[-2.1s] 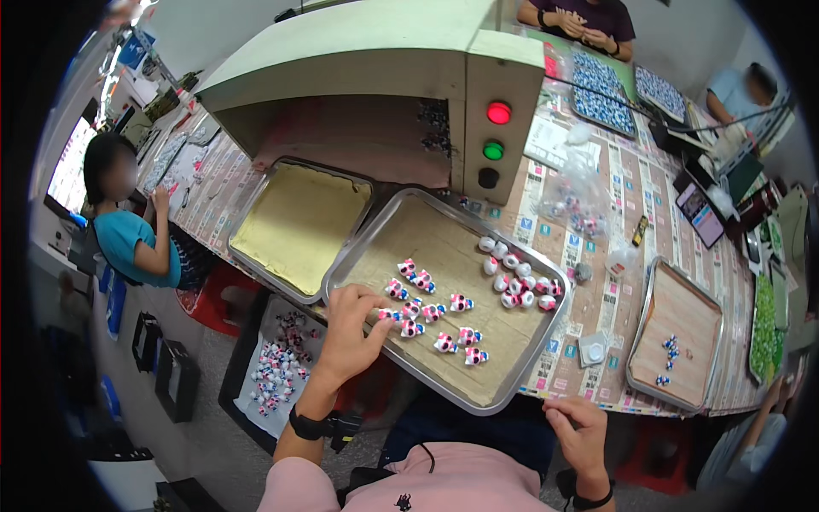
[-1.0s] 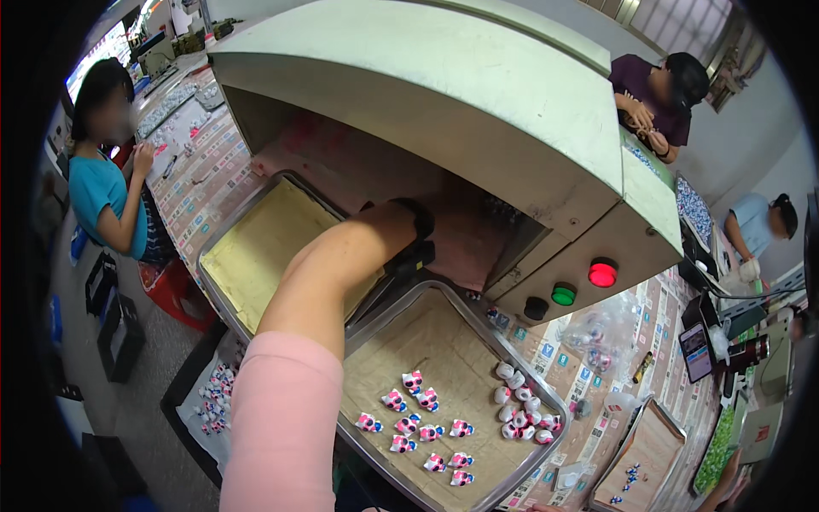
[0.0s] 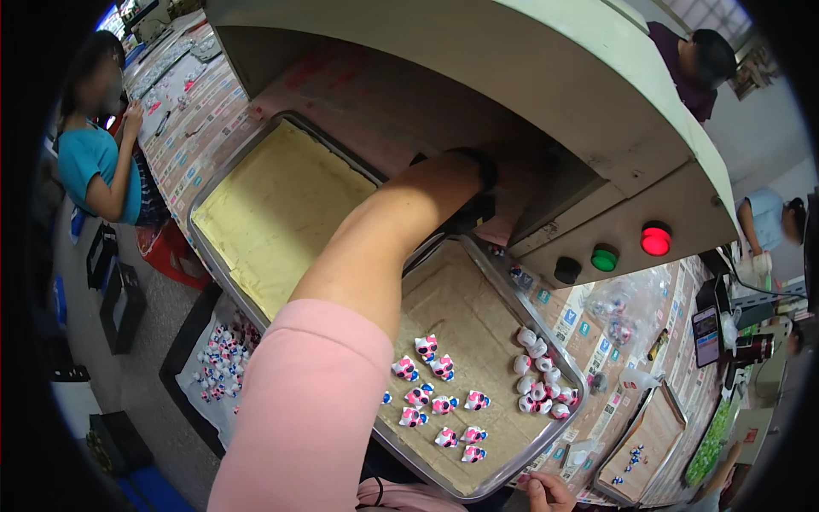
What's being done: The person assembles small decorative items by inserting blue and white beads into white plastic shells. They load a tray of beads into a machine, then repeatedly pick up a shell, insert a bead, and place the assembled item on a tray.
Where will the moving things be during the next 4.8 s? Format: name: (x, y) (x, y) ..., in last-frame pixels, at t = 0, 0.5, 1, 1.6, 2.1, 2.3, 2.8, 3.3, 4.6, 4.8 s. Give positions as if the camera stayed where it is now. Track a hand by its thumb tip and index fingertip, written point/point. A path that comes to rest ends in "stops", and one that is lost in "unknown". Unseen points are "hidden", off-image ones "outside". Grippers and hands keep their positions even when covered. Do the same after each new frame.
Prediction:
handful of blue and white beads: (525, 160) (509, 166) (464, 162) (404, 160) (583, 434) (619, 468) (622, 447) (623, 452) (622, 461) (622, 461)
left hand: (563, 179)/(552, 172) (523, 141)/(512, 142) (473, 113)/(467, 120) (420, 120)/(421, 132) (608, 395)/(610, 384) (637, 437)/(636, 431) (610, 441)/(624, 430) (615, 448)/(640, 426) (514, 172)/(509, 157) (539, 217)/(536, 208)
right hand: (532, 483)/(532, 476) (538, 490)/(539, 482) (550, 504)/(556, 496) outside outside outside (609, 498)/(619, 492) (623, 442)/(631, 427) (572, 506)/(577, 493) (576, 499)/(581, 486)

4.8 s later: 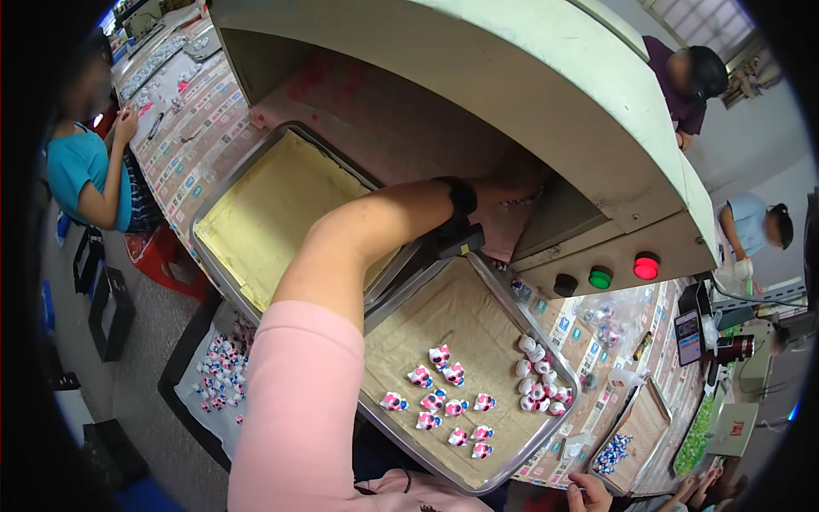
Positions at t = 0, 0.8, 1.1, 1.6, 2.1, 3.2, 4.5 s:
left hand: (534, 232)/(530, 222) (523, 207)/(517, 202) (514, 199)/(508, 197) (501, 264)/(494, 255) (503, 271)/(486, 250) (487, 226)/(484, 222) (295, 361)/(302, 337)
right hand: (574, 488)/(577, 476) (570, 489)/(574, 478) (568, 498)/(573, 486) (561, 503)/(566, 491) outside/(545, 506) outside/(539, 504) (675, 284)/(679, 274)

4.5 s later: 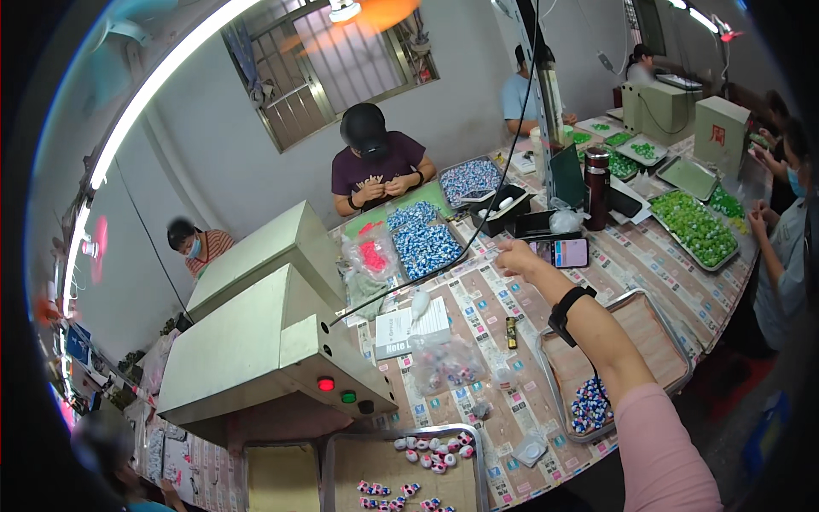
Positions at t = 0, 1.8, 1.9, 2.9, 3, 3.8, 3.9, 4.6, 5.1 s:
right hand: (492, 263)/(495, 247) (529, 280)/(525, 269) (529, 280)/(525, 268) (506, 258)/(506, 251) (505, 258)/(505, 251) (483, 242)/(483, 236) (480, 239)/(482, 232) (462, 226)/(464, 225) (466, 206)/(468, 210)

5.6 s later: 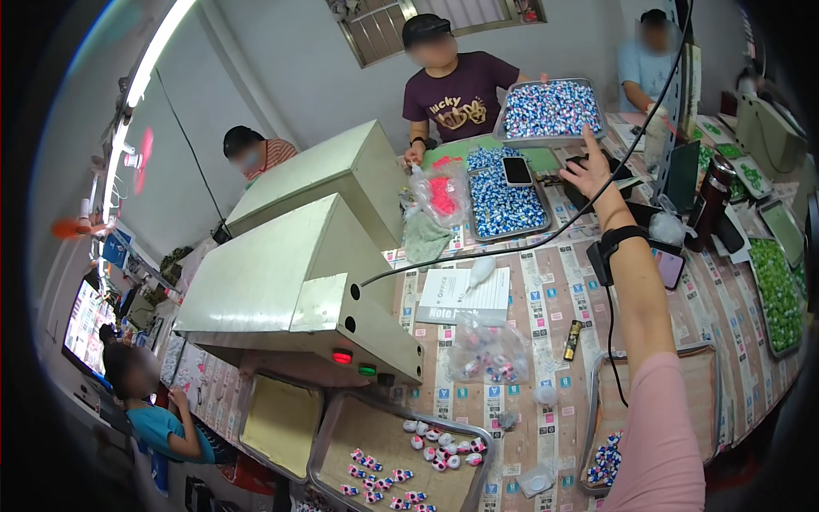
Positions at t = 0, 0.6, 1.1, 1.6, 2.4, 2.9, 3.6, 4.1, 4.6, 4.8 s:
metal tray with green liner: (550, 111) (604, 177) (661, 334) outside (282, 493) (247, 393) (255, 357) (254, 374) (264, 369) (265, 359)
left hand: outside/(265, 511) (266, 504)/(270, 498) (336, 497)/(345, 488) outside/(531, 496) (262, 496)/(269, 483) (210, 394)/(227, 384) (218, 360)/(221, 362) (220, 369)/(225, 367) (230, 366)/(233, 366) (226, 357)/(225, 357)
right hand: (583, 129)/(582, 145) (647, 214)/(638, 209) (722, 335)/(715, 329) (711, 488)/(706, 480) outside/(344, 499) (279, 416)/(281, 411) (261, 370)/(261, 373) (281, 373)/(284, 376) (309, 360)/(308, 361) (290, 350)/(284, 353)

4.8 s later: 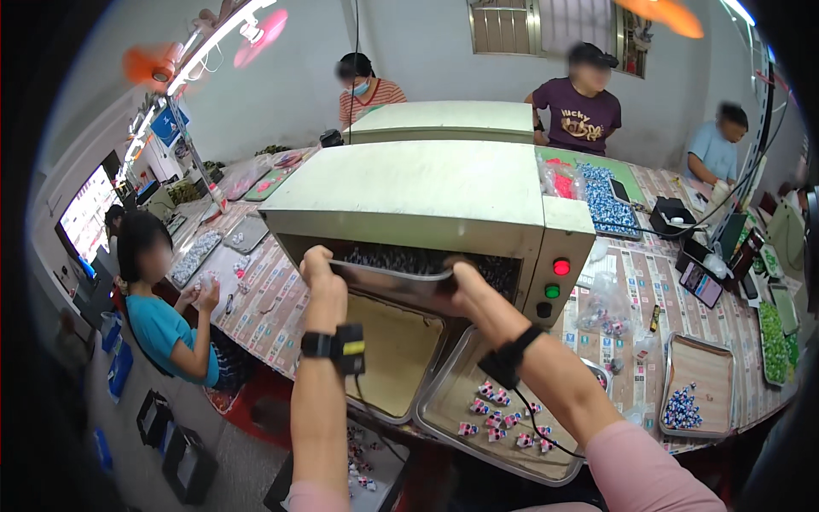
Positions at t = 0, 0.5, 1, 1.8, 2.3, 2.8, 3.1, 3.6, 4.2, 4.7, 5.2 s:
metal tray with green liner: (394, 273) (380, 277) (379, 282) (377, 280) (399, 399) (565, 448) (743, 451) (765, 285) (711, 206) (691, 199) (682, 206)
left hand: (320, 263)/(315, 264) (309, 267)/(307, 268) (307, 274)/(303, 272) (299, 280)/(298, 279) (305, 450)/(312, 420) outside/(479, 506) outside/(561, 477) (455, 503)/(459, 488) (405, 496)/(405, 486) (412, 506)/(404, 488) (402, 507)/(395, 492)
right hand: (432, 269)/(414, 272) (433, 274)/(418, 278) (437, 281)/(422, 286) (437, 283)/(415, 279) (481, 407)/(469, 383) outside/(632, 474) (726, 456)/(719, 426) (732, 281)/(729, 268) (698, 214)/(696, 211) (684, 206)/(683, 206) (682, 214)/(682, 216)

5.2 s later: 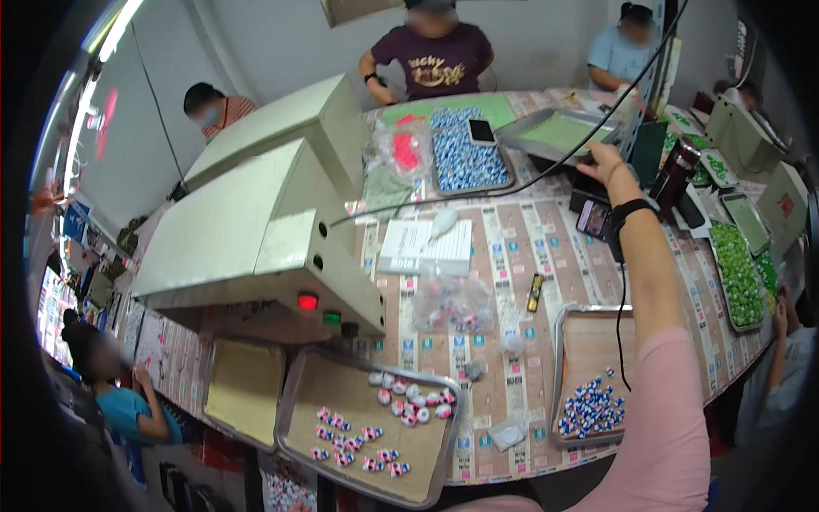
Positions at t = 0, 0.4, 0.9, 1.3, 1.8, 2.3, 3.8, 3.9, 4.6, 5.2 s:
metal tray with green liner: (558, 134) (545, 173) (545, 173) (545, 173) (545, 173) (545, 173) (545, 173) (545, 173) hidden hidden
bunch of assembled pink, white and blue figures: (352, 444) (352, 444) (352, 444) (352, 444) (352, 444) (331, 422) (320, 422) stops
white plastic shell with pink markings: hidden hidden hidden hidden hidden hidden (400, 448) (411, 458) (465, 479) (468, 488)
blue and white bead: hidden hidden hidden hidden hidden hidden hidden hidden (516, 474) (526, 443)
left hand: outside/(301, 504) (269, 497)/(269, 486) unknown
right hand: (584, 137)/(587, 140) (619, 161)/(624, 153) outside outside outside/(510, 502) (517, 505)/(513, 492) (580, 406)/(578, 398) (585, 408)/(585, 396) (510, 481)/(512, 468) (528, 451)/(528, 438)

